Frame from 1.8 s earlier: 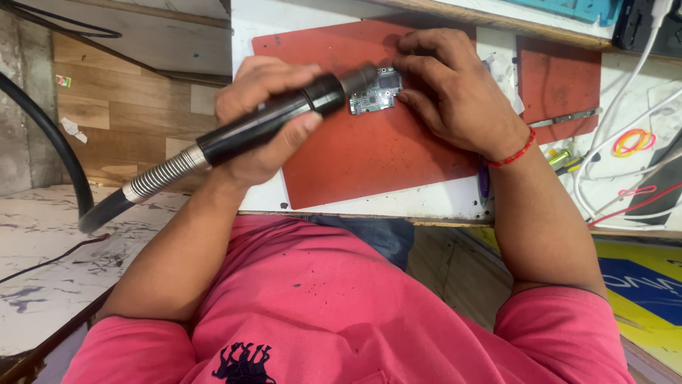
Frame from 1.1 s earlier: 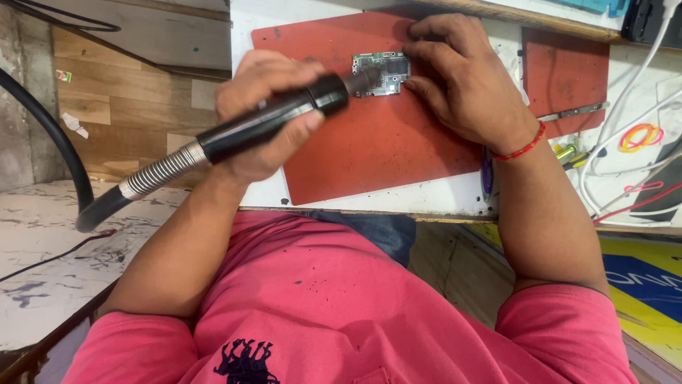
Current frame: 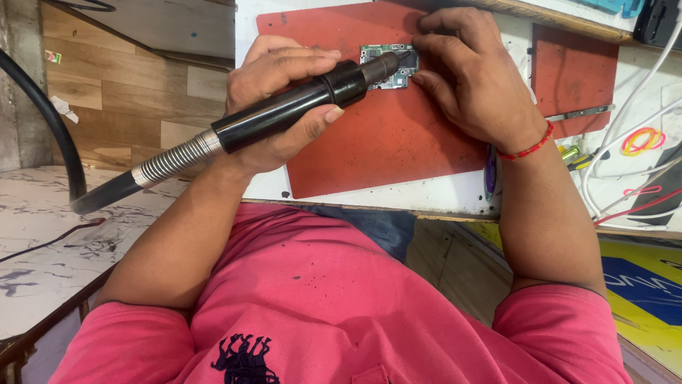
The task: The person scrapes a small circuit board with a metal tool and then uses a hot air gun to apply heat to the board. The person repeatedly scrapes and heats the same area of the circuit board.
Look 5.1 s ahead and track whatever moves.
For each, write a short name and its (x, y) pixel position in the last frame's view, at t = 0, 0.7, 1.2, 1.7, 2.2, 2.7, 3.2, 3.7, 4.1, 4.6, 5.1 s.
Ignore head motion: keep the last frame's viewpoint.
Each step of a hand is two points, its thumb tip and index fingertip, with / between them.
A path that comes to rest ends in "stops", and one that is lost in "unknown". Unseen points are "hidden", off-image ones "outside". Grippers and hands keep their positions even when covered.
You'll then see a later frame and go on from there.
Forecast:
black hot air gun: (283, 108) (274, 111) (265, 114) (274, 121) (283, 123) (284, 122) (275, 114) (279, 99) (286, 115) (257, 102) (265, 134)
left hand: (339, 113)/(330, 64) (329, 113)/(323, 67) (315, 103)/(304, 67) (323, 111)/(314, 69) (332, 112)/(323, 68) (334, 118)/(326, 71) (326, 113)/(317, 71) (335, 105)/(324, 61) (338, 114)/(329, 70) (316, 102)/(303, 63) (316, 124)/(308, 83)

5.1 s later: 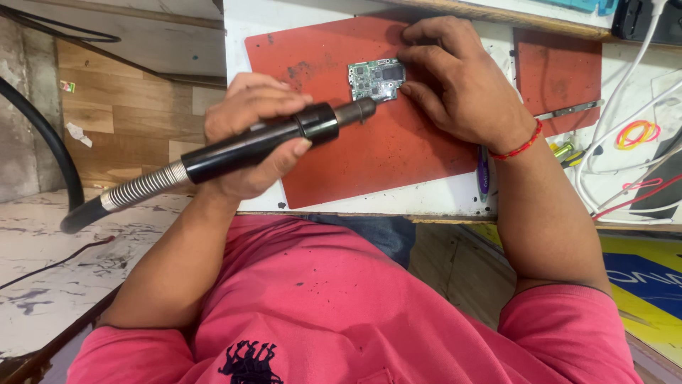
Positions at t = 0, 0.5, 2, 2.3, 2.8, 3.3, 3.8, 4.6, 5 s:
black hot air gun: (256, 145) (256, 151) (272, 147) (300, 121) outside outside hidden hidden hidden
small green circuit board: (376, 80) (379, 79) (348, 93) (348, 93) (348, 93) (348, 93) (384, 71) (410, 87) (407, 91)
purple toothbrush: (483, 172) (483, 172) (483, 172) (483, 172) (483, 172) (483, 172) (504, 92) (420, 115) (414, 115)
left hand: (304, 134)/(294, 96) (306, 145)/(291, 107) (327, 152)/(308, 106) (291, 152)/(277, 101) outside outside (369, 113)/(359, 63) (390, 123)/(387, 72) (384, 124)/(382, 75)
right hand: (407, 89)/(407, 59) (409, 88)/(409, 59) (377, 125)/(379, 61) (342, 134)/(341, 72) (392, 98)/(454, 18) (428, 72)/(464, 16) (492, 110)/(505, 96) (442, 148)/(426, 112) (441, 146)/(422, 99)

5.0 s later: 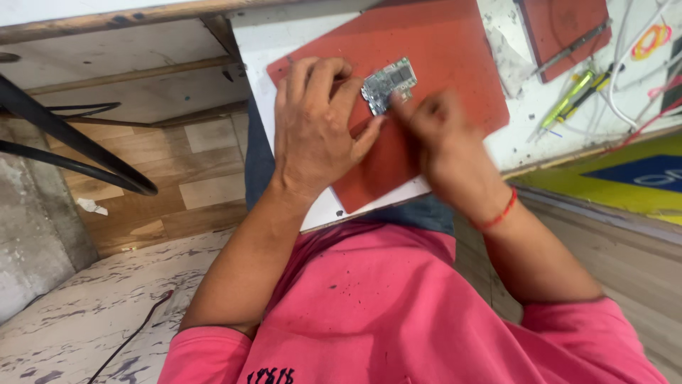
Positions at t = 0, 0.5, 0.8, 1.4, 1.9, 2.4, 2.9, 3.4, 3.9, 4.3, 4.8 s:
purple toothbrush: (401, 107) (396, 110) (400, 113) (408, 118) (416, 111) (436, 85) (428, 99) (409, 117) (418, 100) (410, 115) (427, 93)
left hand: (376, 122)/(360, 78) (375, 117)/(362, 82) (389, 88)/(352, 80) (383, 122)/(362, 83) (384, 118)/(367, 83) (379, 118)/(359, 84) (380, 119)/(360, 84) (381, 120)/(364, 86) (381, 121)/(362, 78) (382, 122)/(371, 78) (386, 118)/(368, 84)
right hand: (437, 125)/(405, 87) (422, 129)/(396, 97) (448, 95)/(424, 82) (429, 133)/(400, 95) (430, 130)/(402, 94) (434, 130)/(408, 92) (432, 122)/(409, 85) (432, 132)/(404, 98) (425, 132)/(393, 94) (433, 131)/(404, 97) (433, 127)/(404, 91)

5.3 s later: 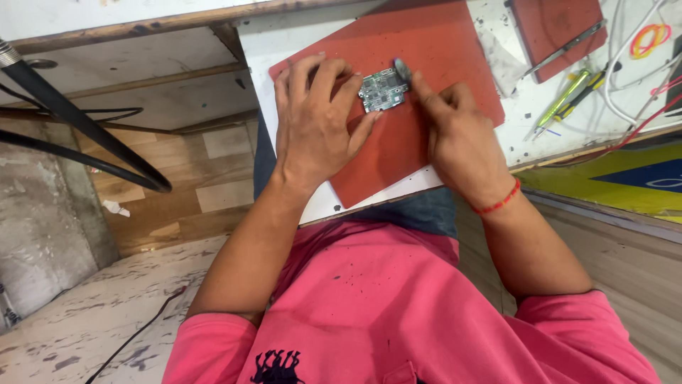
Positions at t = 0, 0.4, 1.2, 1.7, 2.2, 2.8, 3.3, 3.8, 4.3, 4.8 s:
purple toothbrush: (417, 90) (406, 87) (404, 94) (412, 79) (405, 98) (419, 79) (404, 114) (413, 94) (392, 111) (406, 102)
left hand: (376, 117)/(360, 79) (376, 112)/(355, 79) (377, 110)/(355, 77) (374, 118)/(355, 75) (374, 114)/(355, 74) (377, 116)/(359, 78) (377, 116)/(356, 76) (378, 114)/(358, 77) (372, 122)/(351, 81) (369, 121)/(348, 86)
right hand: (431, 125)/(407, 89) (427, 134)/(395, 97) (423, 119)/(396, 82) (428, 119)/(398, 85) (430, 122)/(405, 83) (426, 115)/(402, 78) (432, 127)/(404, 92) (428, 119)/(406, 76) (430, 136)/(399, 104) (425, 132)/(393, 99)

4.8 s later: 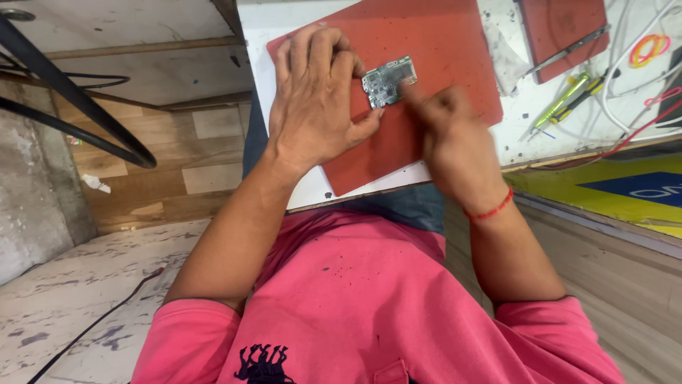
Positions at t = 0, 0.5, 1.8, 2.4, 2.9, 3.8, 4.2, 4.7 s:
small green circuit board: (389, 81) (383, 88) (380, 88) (375, 87) (379, 83) (390, 76) (383, 83) (378, 88)
purple toothbrush: (410, 97) (414, 81) (394, 105) (408, 92) (388, 106) (428, 80) (397, 104) (419, 81)
right hand: (427, 130)/(398, 92) (426, 129)/(399, 87) (415, 124)/(395, 87) (419, 124)/(396, 91) (417, 125)/(389, 92) (438, 130)/(412, 85) (423, 121)/(390, 85) (432, 125)/(402, 84)

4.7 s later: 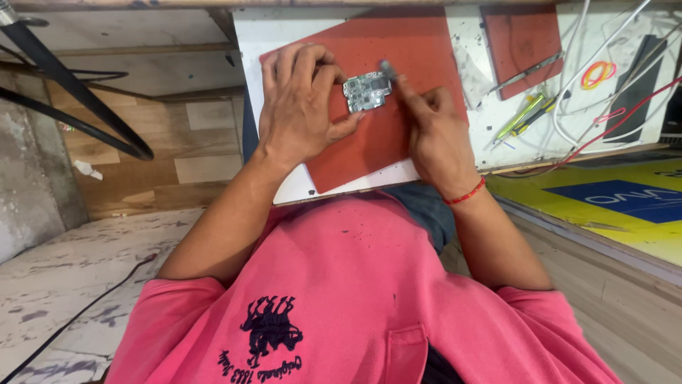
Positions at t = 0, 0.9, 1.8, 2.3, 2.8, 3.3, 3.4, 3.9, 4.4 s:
small green circuit board: (367, 91) (370, 86) (372, 73) (370, 76) (364, 76) (361, 87) stops
purple toothbrush: (403, 86) (390, 96) (388, 82) (389, 72) (395, 74) (391, 90) (363, 112) stops
left hand: (357, 116)/(338, 81) (361, 110)/(340, 75) (366, 103)/(354, 73) (361, 107)/(348, 78) (359, 109)/(344, 73) (346, 122)/(333, 82) (348, 114)/(336, 72) (347, 111)/(335, 69) (348, 115)/(333, 76)
right hand: (413, 126)/(388, 88) (404, 122)/(381, 89) (403, 117)/(388, 70) (402, 119)/(387, 79) (400, 115)/(383, 79) (408, 124)/(389, 82) (394, 133)/(368, 93) (395, 119)/(367, 79) (389, 126)/(366, 87)

